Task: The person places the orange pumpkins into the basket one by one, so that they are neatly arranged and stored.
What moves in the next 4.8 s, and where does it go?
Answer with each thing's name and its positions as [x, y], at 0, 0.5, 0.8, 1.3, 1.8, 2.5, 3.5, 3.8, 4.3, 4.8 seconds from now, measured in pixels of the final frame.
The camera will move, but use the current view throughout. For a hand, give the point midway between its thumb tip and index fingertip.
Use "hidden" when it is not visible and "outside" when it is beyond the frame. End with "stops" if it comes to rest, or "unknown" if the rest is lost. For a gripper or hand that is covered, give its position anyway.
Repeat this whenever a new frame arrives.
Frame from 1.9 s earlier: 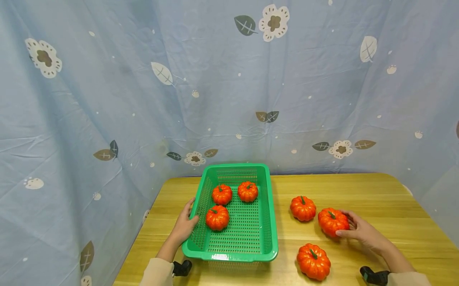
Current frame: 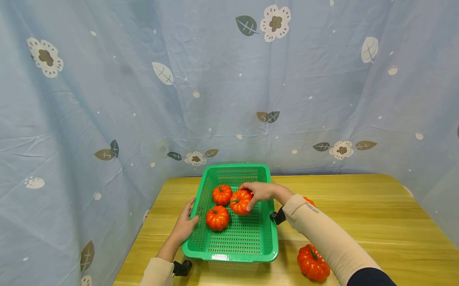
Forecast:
orange pumpkin: [242, 203] [242, 207] [241, 212] [241, 215] stops
right hand: [240, 201] [240, 205] [238, 209] [239, 213] [240, 213] [240, 207] [283, 183] [301, 192] [306, 205] [304, 209]

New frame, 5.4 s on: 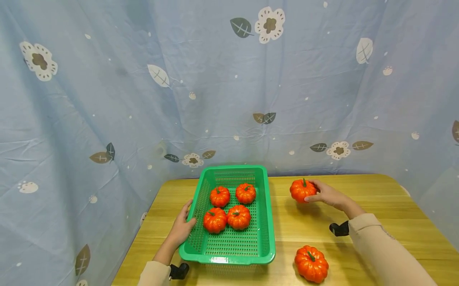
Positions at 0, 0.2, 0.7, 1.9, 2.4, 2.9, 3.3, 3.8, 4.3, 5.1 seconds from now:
orange pumpkin: [303, 191] [294, 180] [266, 173] [216, 225] [213, 231] [212, 240] stops
right hand: [303, 190] [294, 180] [265, 173] [214, 223] [211, 227] [210, 238] [211, 240] stops

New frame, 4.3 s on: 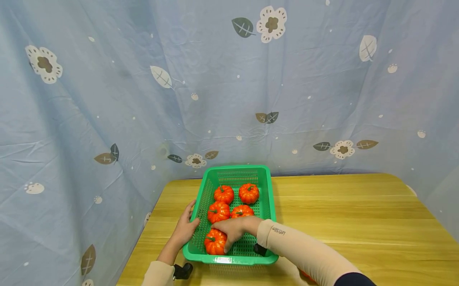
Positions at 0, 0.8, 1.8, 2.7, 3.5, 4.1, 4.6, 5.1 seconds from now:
orange pumpkin: [308, 276] [308, 276] [308, 276] [308, 276] [308, 276] [315, 264] [315, 233] [283, 197]
right hand: [215, 241] [217, 240] [219, 219] [286, 202] [323, 253] [315, 257] [316, 228] [284, 195]

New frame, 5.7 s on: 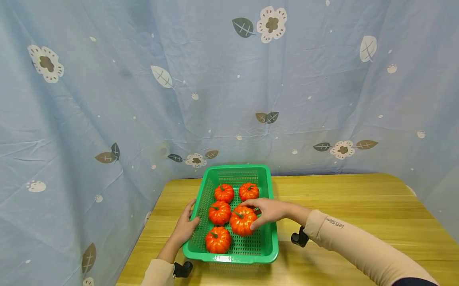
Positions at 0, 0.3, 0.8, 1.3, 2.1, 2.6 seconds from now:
orange pumpkin: [244, 221] [243, 230] [244, 239] [243, 241] stops
right hand: [242, 218] [241, 227] [241, 236] stops

